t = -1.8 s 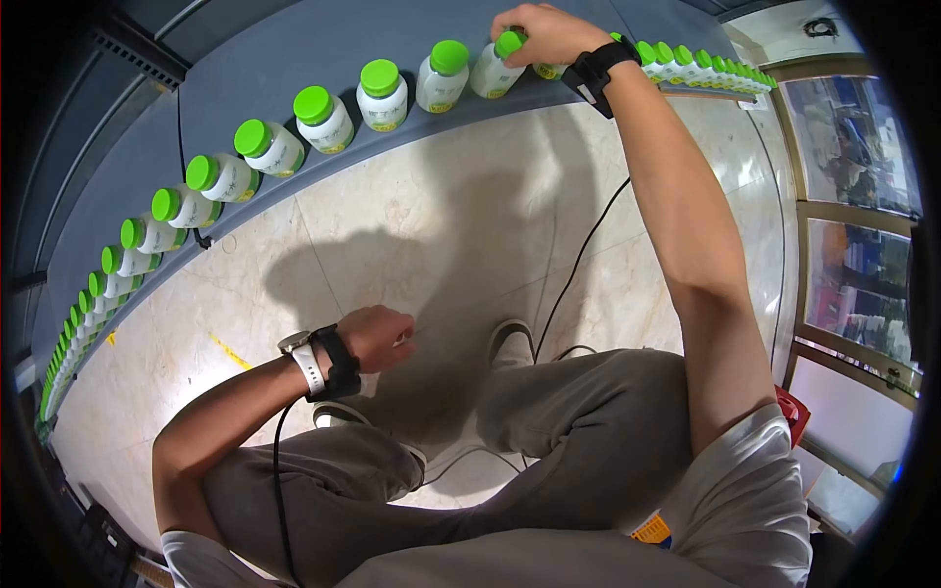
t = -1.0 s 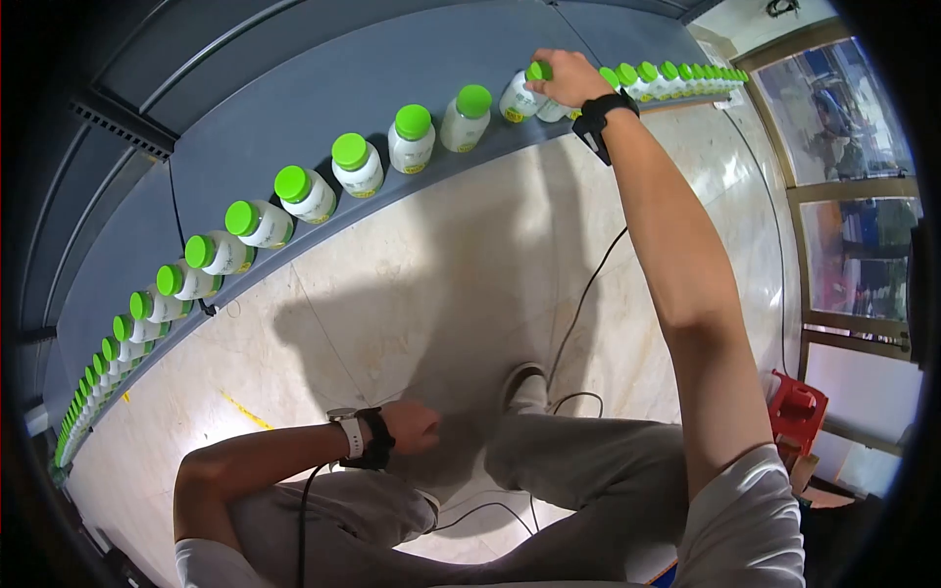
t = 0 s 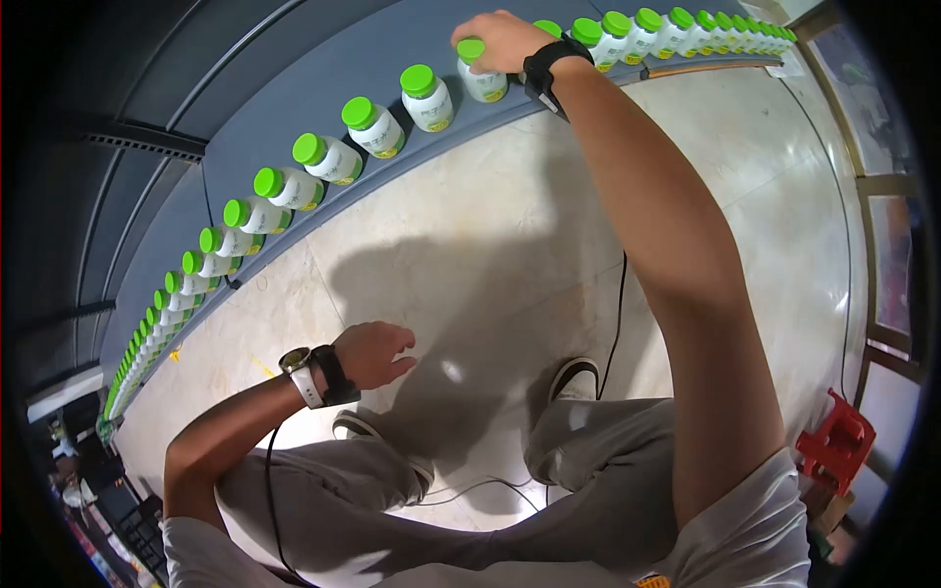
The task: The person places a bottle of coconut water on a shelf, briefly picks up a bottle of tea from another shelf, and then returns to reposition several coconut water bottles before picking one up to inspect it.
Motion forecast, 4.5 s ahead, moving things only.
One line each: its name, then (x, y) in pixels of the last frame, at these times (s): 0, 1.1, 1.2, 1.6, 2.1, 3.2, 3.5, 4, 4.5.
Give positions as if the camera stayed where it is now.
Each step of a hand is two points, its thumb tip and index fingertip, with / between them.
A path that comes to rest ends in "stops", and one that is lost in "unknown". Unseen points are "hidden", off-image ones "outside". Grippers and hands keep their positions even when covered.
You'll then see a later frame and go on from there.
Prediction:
left hand: (414, 363)/(409, 350) (503, 405)/(501, 396) (503, 403)/(500, 390) (496, 404)/(490, 390) (501, 400)/(496, 385) (507, 397)/(509, 378) stops
right hand: (479, 68)/(458, 42) (497, 48)/(485, 20) (522, 14)/outside (542, 45)/(531, 21) (526, 47)/(532, 22) (592, 37)/(580, 12) (588, 38)/(574, 19) (581, 37)/(567, 15) (635, 30)/(632, 3)

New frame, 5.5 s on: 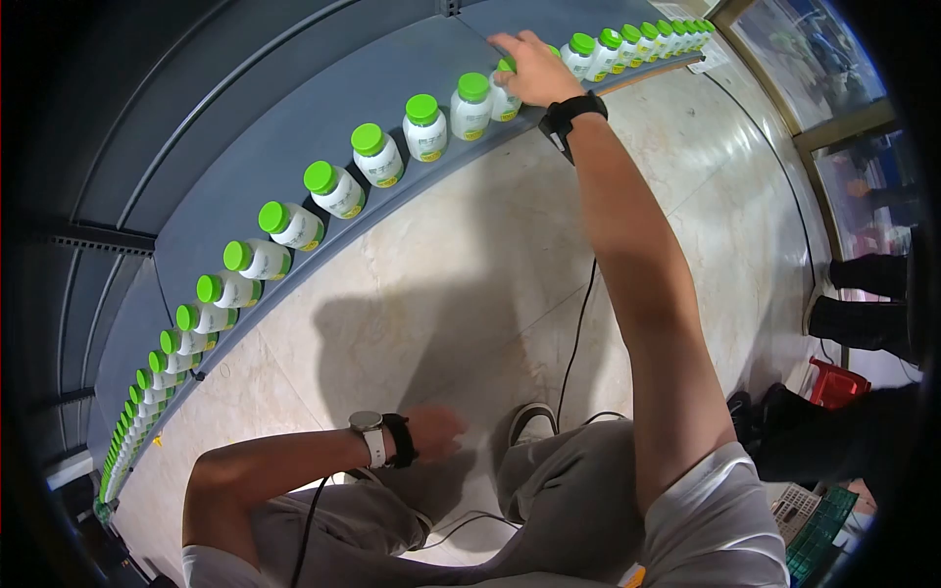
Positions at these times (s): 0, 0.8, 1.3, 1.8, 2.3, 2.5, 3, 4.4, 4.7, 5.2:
right hand: (500, 75)/(494, 43) (416, 128)/(400, 109) (426, 112)/(411, 82) (470, 98)/(458, 74) (465, 98)/(453, 77) (460, 101)/(452, 76) (524, 61)/(531, 43) unknown

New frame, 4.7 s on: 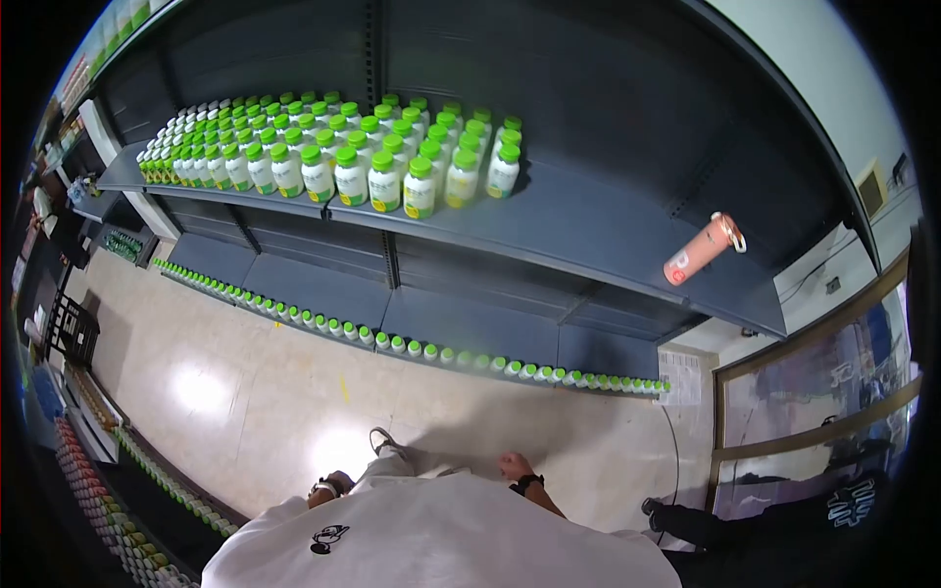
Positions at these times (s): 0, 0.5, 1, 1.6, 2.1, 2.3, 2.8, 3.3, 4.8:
white coconut water bottle with green cap: (462, 178) (462, 178) (462, 178) (462, 177) (472, 183) (460, 199) (277, 296) (173, 390) (62, 330)
left hand: (347, 487)/(343, 490) (347, 399)/(348, 400) (421, 271)/(422, 260) (465, 213)/(451, 184) (462, 221)/(446, 191) (447, 237)/(431, 207) (282, 317)/(284, 305) (170, 393)/(168, 390) (56, 331)/(55, 333)
right hand: (496, 460)/(498, 459) (453, 346)/(456, 340) (471, 202)/(494, 180) (461, 196)/(478, 174) (461, 206)/(472, 182) (448, 224)/(456, 198) (286, 322)/(284, 299) (186, 400)/(178, 384) (70, 336)/(61, 323)

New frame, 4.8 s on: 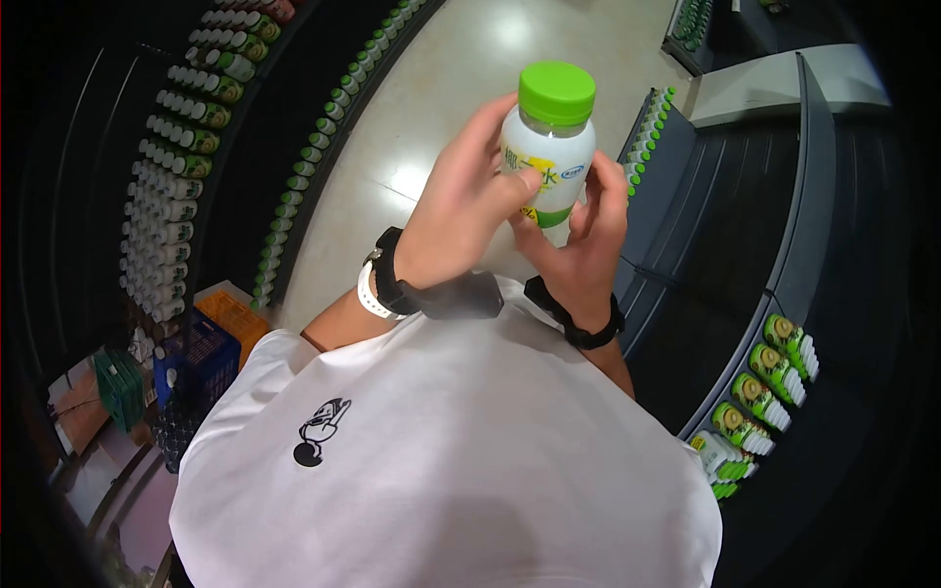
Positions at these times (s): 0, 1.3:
white coconut water bottle with green cap: (547, 150) outside
left hand: (531, 178)/(534, 102) outside
right hand: (518, 212)/(575, 146) outside

